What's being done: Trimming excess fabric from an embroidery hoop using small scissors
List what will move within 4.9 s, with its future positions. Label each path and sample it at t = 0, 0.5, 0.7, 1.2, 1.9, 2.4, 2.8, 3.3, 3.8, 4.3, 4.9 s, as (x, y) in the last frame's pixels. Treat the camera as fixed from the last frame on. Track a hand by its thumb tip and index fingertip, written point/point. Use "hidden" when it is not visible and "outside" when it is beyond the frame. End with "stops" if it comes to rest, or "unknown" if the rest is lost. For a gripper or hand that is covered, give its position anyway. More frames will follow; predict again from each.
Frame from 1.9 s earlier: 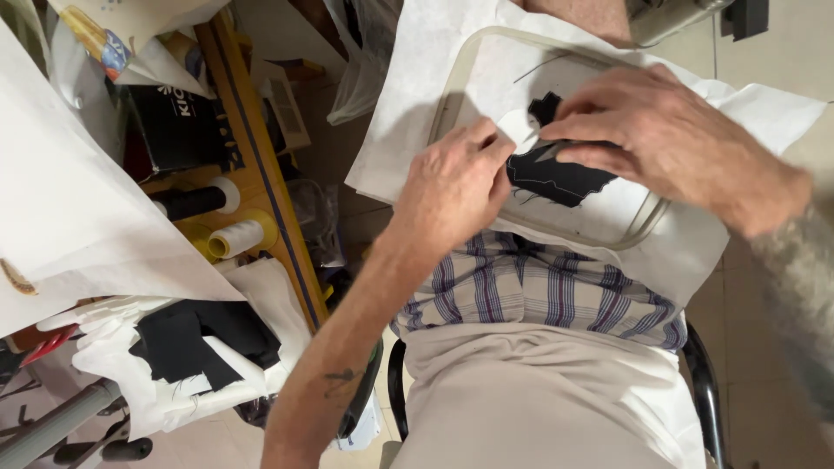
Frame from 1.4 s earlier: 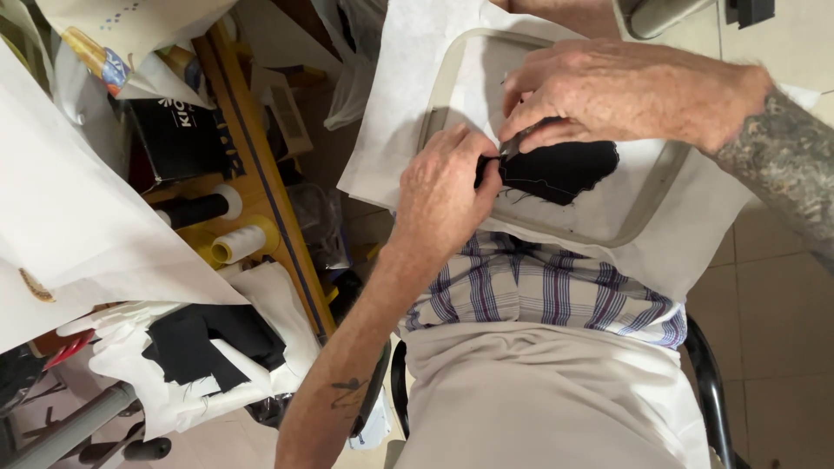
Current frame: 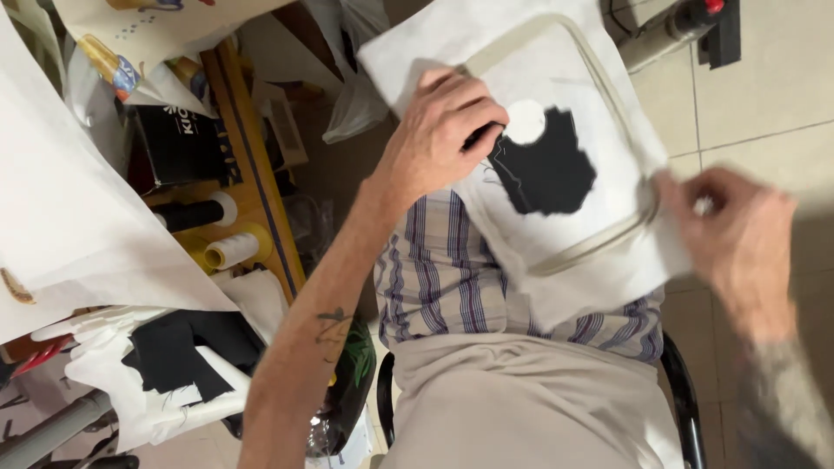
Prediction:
embroidery hoop with white backing and black fabric: (550, 147) (540, 154) stops
small metal thread snips: (701, 205) (570, 134) (559, 128) (548, 131) (540, 136) (536, 98) (553, 101) (530, 107) (509, 115) stops
black fabric scrap: (478, 134) (488, 145) (489, 141) (493, 130) (492, 130) hidden hidden hidden (478, 158) stops
left hand: (499, 128)/(502, 126) (494, 148)/(494, 128) (494, 137)/(497, 126) (501, 138)/(496, 124) (497, 133)/(492, 126) (483, 162)/(501, 115) (490, 142)/(486, 134) (491, 159)/(485, 133) (485, 150)/(486, 147) stops
right hand: (660, 183)/(675, 203) (566, 162)/(557, 116) (541, 154)/(544, 113) (528, 153)/(524, 116) (521, 150)/(517, 129) (539, 124)/(511, 103) (552, 127)/(525, 111) (528, 144)/(512, 127) (513, 148)/(495, 138) stops

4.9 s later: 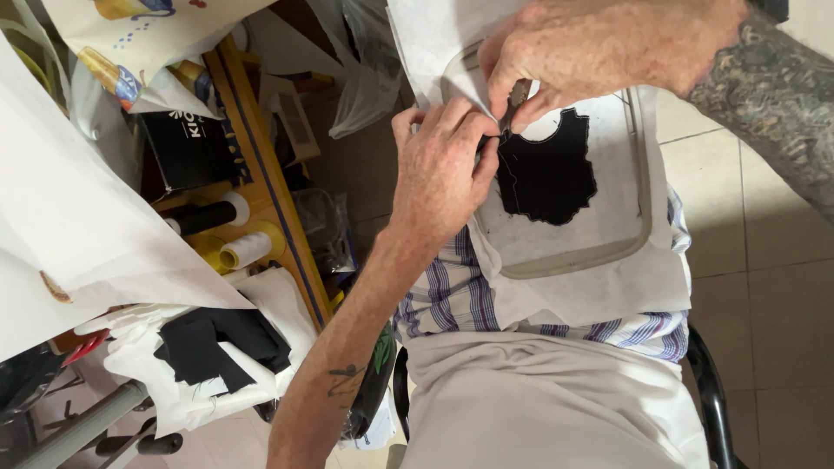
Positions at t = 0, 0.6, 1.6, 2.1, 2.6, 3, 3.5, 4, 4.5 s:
embroidery hoop with white backing and black fabric: (549, 150) (549, 148) (548, 167) (538, 168) (536, 167) (535, 167) (532, 169) stops
small metal thread snips: (516, 102) (519, 103) (590, 143) (568, 149) (560, 146) (562, 149) (552, 147) (599, 167) (619, 193)
black fabric scrap: (483, 147) (482, 146) hidden hidden hidden (525, 110) (523, 109) (344, 91) (288, 24)
left hand: (491, 141)/(493, 140) (489, 144)/(492, 143) (519, 130)/(542, 113) (526, 110)/(520, 115) (529, 108)/(516, 108) (528, 108)/(519, 107) (527, 106)/(517, 109) (372, 75)/(389, 71) (294, 13)/outside
right hand: (521, 139)/(502, 130) (527, 140)/(513, 126) (585, 163)/(592, 124) (541, 153)/(582, 136) (532, 147)/(562, 132) (532, 155)/(568, 137) (520, 142)/(549, 130) (581, 183)/(601, 154) (592, 213)/(605, 176)

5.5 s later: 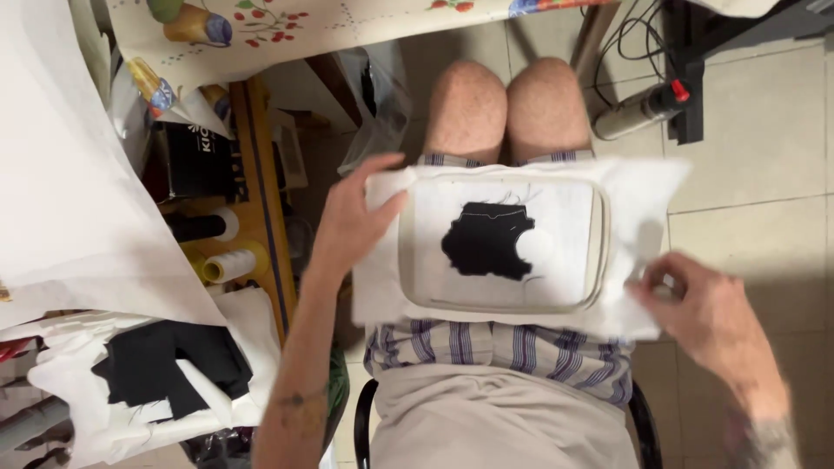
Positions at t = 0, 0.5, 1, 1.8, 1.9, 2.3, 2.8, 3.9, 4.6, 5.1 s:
small metal thread snips: (661, 285) (669, 293) (665, 292) (644, 274) (639, 261) (604, 237) (587, 224) (568, 227) (564, 221) (573, 221)
left hand: (403, 197)/(405, 161) (506, 289)/(523, 284) (465, 199)/(466, 201) (341, 77)/(347, 65) (339, 84)/(343, 73) (503, 221)/(552, 207) (505, 210)/(514, 212) (526, 211)/(525, 210) (518, 205)/(520, 213) (515, 205)/(517, 212)
right hand: (634, 289)/(642, 289) (641, 301)/(658, 288) (635, 293)/(653, 284) (622, 279)/(623, 258) (623, 268)/(618, 245) (590, 253)/(598, 221) (571, 239)/(572, 203) (552, 235)/(559, 210) (543, 226)/(542, 206) (553, 234)/(554, 205)

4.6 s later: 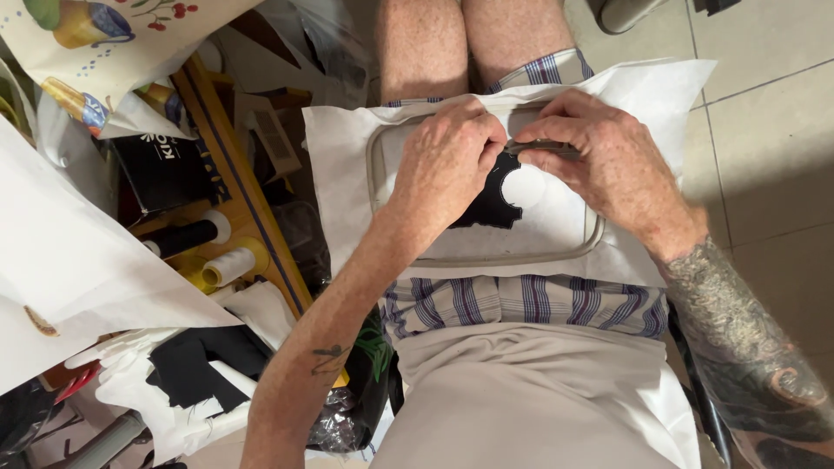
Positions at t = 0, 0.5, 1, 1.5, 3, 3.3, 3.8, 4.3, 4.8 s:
small metal thread snips: (543, 149) (553, 147) (536, 147) (535, 151) (526, 157) (520, 158) (514, 160) (536, 153) (510, 151)
left hand: (491, 141)/(495, 151) (487, 142)/(490, 150) (493, 139)/(490, 147) (491, 138)/(487, 149) (484, 137)/(480, 145) (484, 137)/(479, 143) (481, 137)/(476, 143) (461, 143)/(477, 141) (464, 149)/(458, 154)
right hand: (519, 160)/(515, 137) (532, 168)/(527, 132) (513, 160)/(509, 136) (516, 168)/(512, 138) (500, 174)/(500, 145) (493, 169)/(491, 147) (488, 172)/(486, 147) (515, 179)/(508, 142) (492, 171)/(482, 143)

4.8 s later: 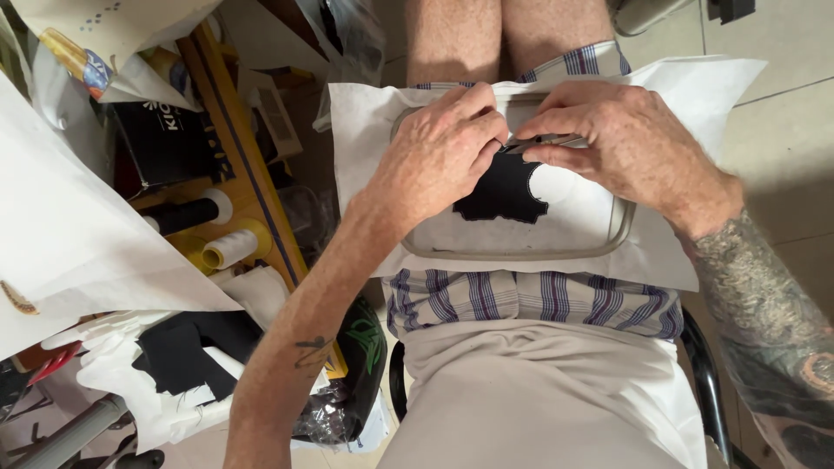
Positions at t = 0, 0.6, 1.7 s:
small metal thread snips: (547, 142) (547, 155) (527, 171)
right hand: (527, 162)/(519, 132) (526, 172)/(528, 144) (507, 173)/(517, 154)

